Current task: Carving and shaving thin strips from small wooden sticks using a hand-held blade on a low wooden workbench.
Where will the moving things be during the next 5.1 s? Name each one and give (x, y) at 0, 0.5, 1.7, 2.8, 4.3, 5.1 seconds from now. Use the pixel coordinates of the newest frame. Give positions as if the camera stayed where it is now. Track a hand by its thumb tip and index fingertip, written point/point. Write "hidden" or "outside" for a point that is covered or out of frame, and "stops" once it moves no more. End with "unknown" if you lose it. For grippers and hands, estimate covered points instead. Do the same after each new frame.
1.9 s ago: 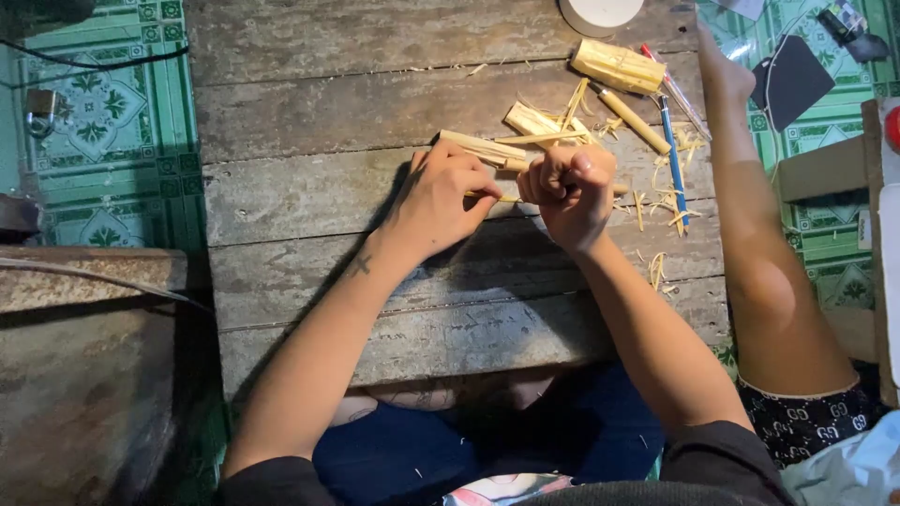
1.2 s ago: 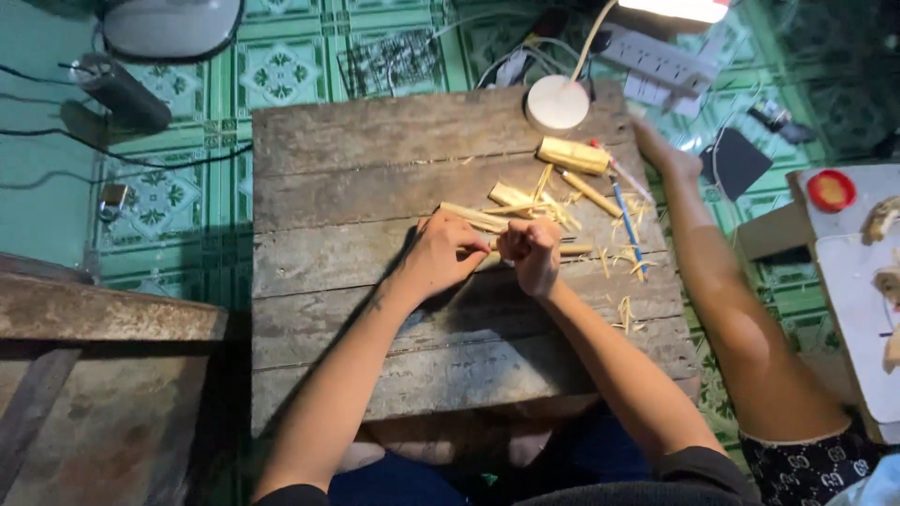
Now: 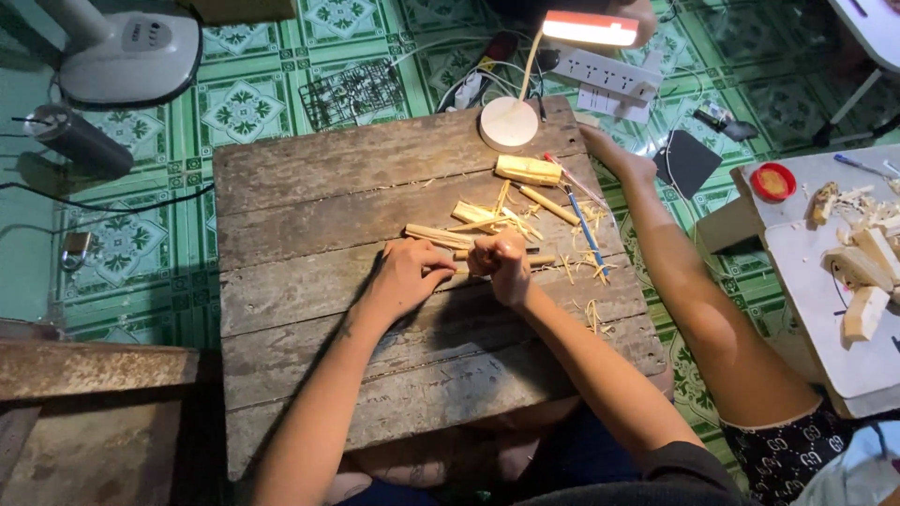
thin wooden strip: (461, 271) (455, 272) (456, 269) hidden (446, 256) (440, 252)
wood-handled carving knife: hidden hidden hidden (518, 200) (512, 174) (512, 174)
left hand: (451, 273)/(453, 270) (438, 273)/(434, 274) (434, 279)/(432, 281) (452, 261)/(450, 256) (446, 237)/(449, 234) (436, 230)/(434, 213)
right hand: (502, 238)/(499, 267) (505, 239)/(504, 270) (515, 218)/(510, 250) (528, 199)/(509, 205) (453, 230)/(457, 232) (512, 185)/(503, 167)

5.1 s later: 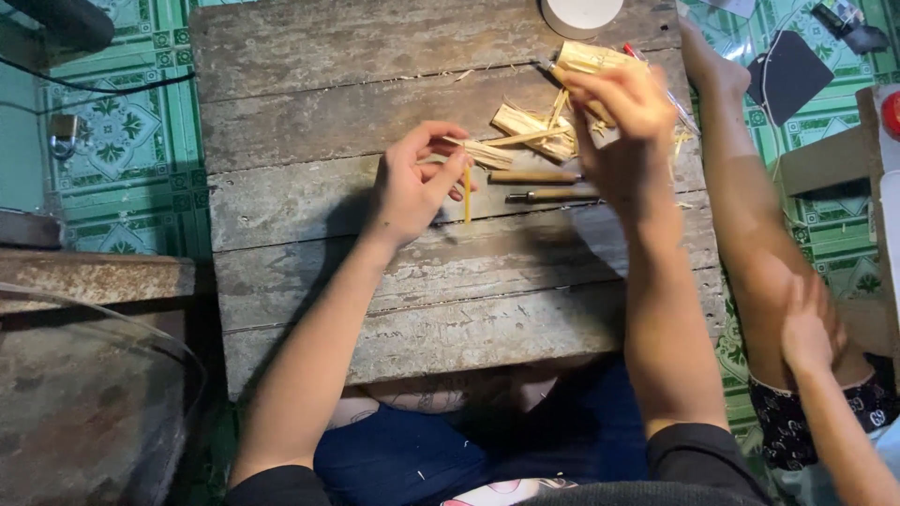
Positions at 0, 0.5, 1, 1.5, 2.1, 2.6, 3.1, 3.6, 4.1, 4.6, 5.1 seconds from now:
wood-handled carving chisel: (534, 177) (535, 167) (524, 154) (541, 181) (531, 154) (509, 162) (490, 167) hidden hidden hidden hidden
left hand: (464, 160)/(463, 138) (476, 178)/(487, 175) (469, 170)/(476, 169) (447, 192)/(446, 190) (468, 194)/(468, 189) (460, 195)/(453, 193) (461, 194)/(454, 195) (460, 195)/(452, 197) (460, 195)/(453, 195) (459, 199)/(453, 199) (446, 203)/(438, 203)
right hand: (574, 104)/(565, 77) (535, 180)/(529, 164) (525, 179)/(521, 164) (539, 210)/(548, 200) (571, 129)/(539, 172) (519, 134)/(521, 181) (505, 136)/(516, 192) (474, 163)/(504, 211) (512, 151)/(522, 200) (512, 169)/(514, 217) (532, 153)/(523, 205)

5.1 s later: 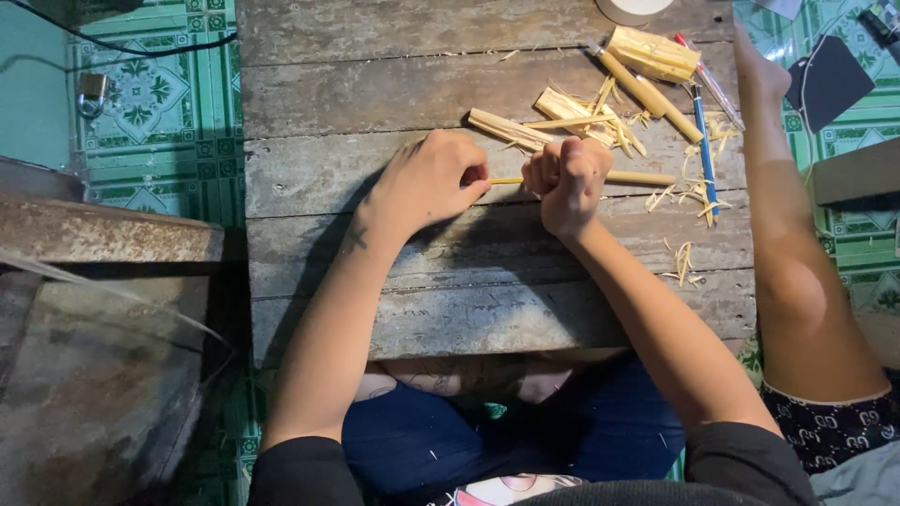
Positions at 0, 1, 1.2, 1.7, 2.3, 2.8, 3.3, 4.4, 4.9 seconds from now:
grooved split wooden stick: (510, 131) (510, 131) (510, 131) (510, 131) (510, 131) (510, 131) (461, 107) stops
left hand: (484, 185)/(475, 185) (483, 182)/(477, 184) (481, 179)/(476, 184) (481, 179)/(478, 181) (489, 179)/(482, 181) (485, 179)/(479, 184) (506, 215)/(491, 210) (473, 183)/(468, 191) (475, 181)/(471, 190)
right hand: (585, 139)/(566, 193) (577, 138)/(569, 193) (591, 138)/(579, 189) (596, 153)/(578, 204) (559, 162)/(561, 210) (541, 181)/(543, 219) (565, 154)/(563, 202) (583, 153)/(571, 202) (561, 159)/(556, 207)

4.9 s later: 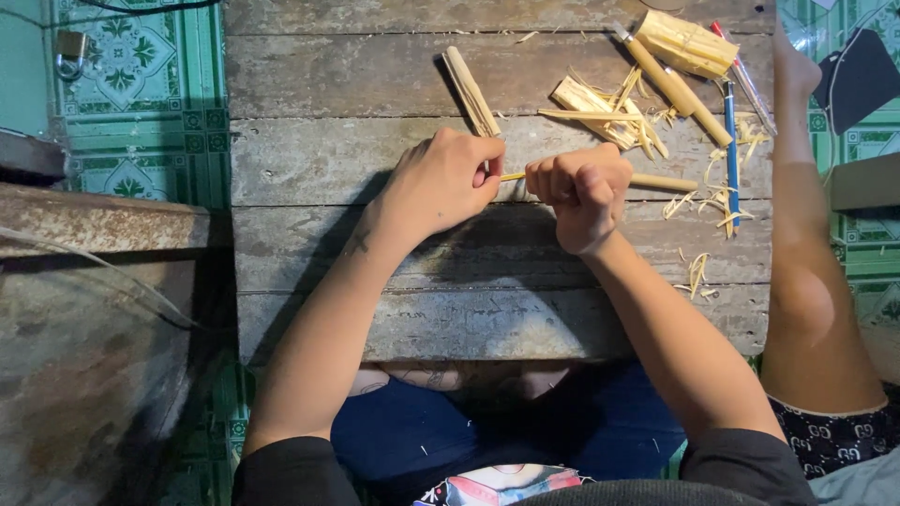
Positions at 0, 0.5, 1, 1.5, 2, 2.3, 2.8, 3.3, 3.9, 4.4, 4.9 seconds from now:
thin wooden strip: (512, 176) (511, 176) (505, 177) (513, 180) (509, 183) (520, 163) (530, 161) stops
left hand: (489, 178)/(484, 187) (487, 176)/(483, 185) (482, 175)/(478, 188) (494, 197)/(491, 214) (508, 204)/(488, 194) (520, 209)/(501, 201) (505, 186)/(534, 157) (497, 186)/(538, 150) (496, 177)/(537, 150) (501, 180)/(539, 151) (504, 180)/(536, 152)
right hand: (592, 167)/(578, 214) (578, 183)/(569, 220) (562, 187)/(557, 221) (597, 154)/(579, 204) (603, 146)/(581, 195) (605, 147)/(583, 196) (618, 135)/(593, 191) (599, 169)/(598, 208) (615, 172)/(612, 208) (587, 192)/(589, 218) (577, 204)/(590, 222)

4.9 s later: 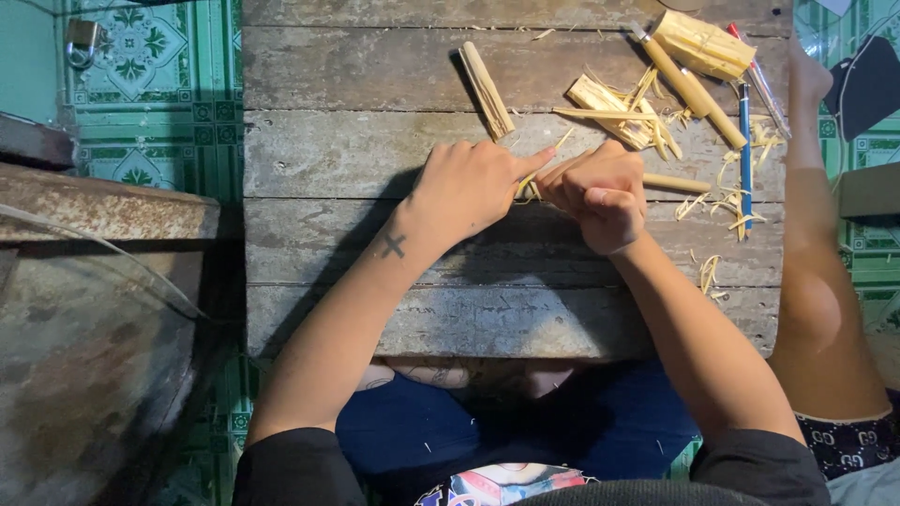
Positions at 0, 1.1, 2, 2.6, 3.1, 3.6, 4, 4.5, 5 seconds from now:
thin wooden strip: (543, 162) (542, 164) (549, 197) (543, 194) (538, 185) (535, 184) stops
wood-handled carving chisel: hidden (624, 183) (632, 173) (644, 165) (613, 180) hidden hidden hidden hidden
left hand: (512, 176)/(545, 149) (520, 200)/(550, 145) (520, 207)/(525, 210) (520, 195)/(519, 184) (519, 183)/(515, 186) stops
right hand: (589, 200)/(600, 220) (649, 168)/(647, 203) (693, 132)/(649, 190) (715, 123)/(656, 181) (650, 151)/(608, 206) (626, 158)/(592, 214) (614, 168)/(581, 224) (620, 161)/(587, 220) (618, 168)/(577, 221)

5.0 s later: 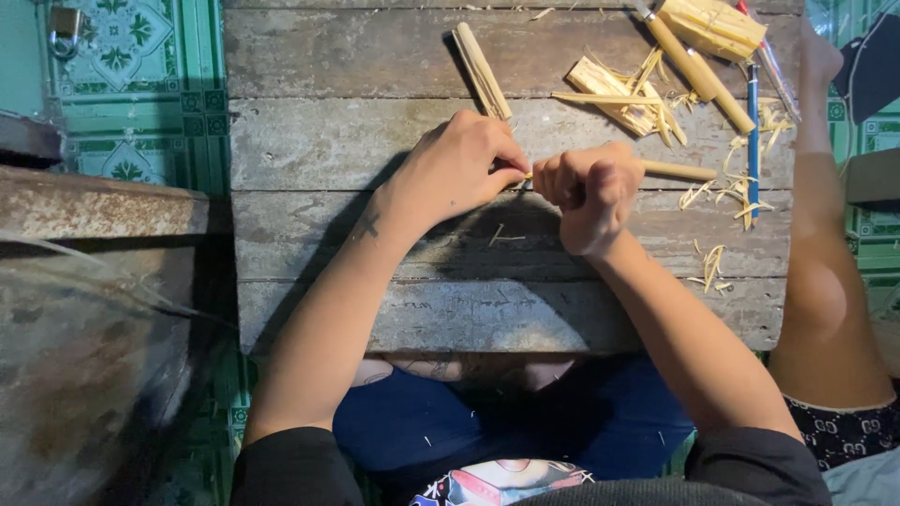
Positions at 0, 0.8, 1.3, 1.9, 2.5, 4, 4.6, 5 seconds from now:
thin wooden strip: (529, 174) (532, 171) (534, 172) (532, 172) (524, 177) (540, 172) (530, 151) (510, 164)
wood-handled carving chisel: hidden hidden hidden hidden hidden (630, 157) (624, 120) (581, 142)
left hand: (518, 175)/(519, 178) (517, 174)/(516, 174) (516, 168)/(515, 173) (516, 171)/(514, 173) (513, 173)/(515, 178) (524, 140)/(528, 156) (487, 97)/(461, 133) (489, 99)/(462, 142)
right hand: (620, 159)/(577, 215) (634, 176)/(583, 221) (640, 175)/(589, 219) (620, 178)/(581, 222) (568, 187)/(556, 236) (697, 111)/(647, 174) (635, 62)/(626, 133) (558, 101)/(578, 164)

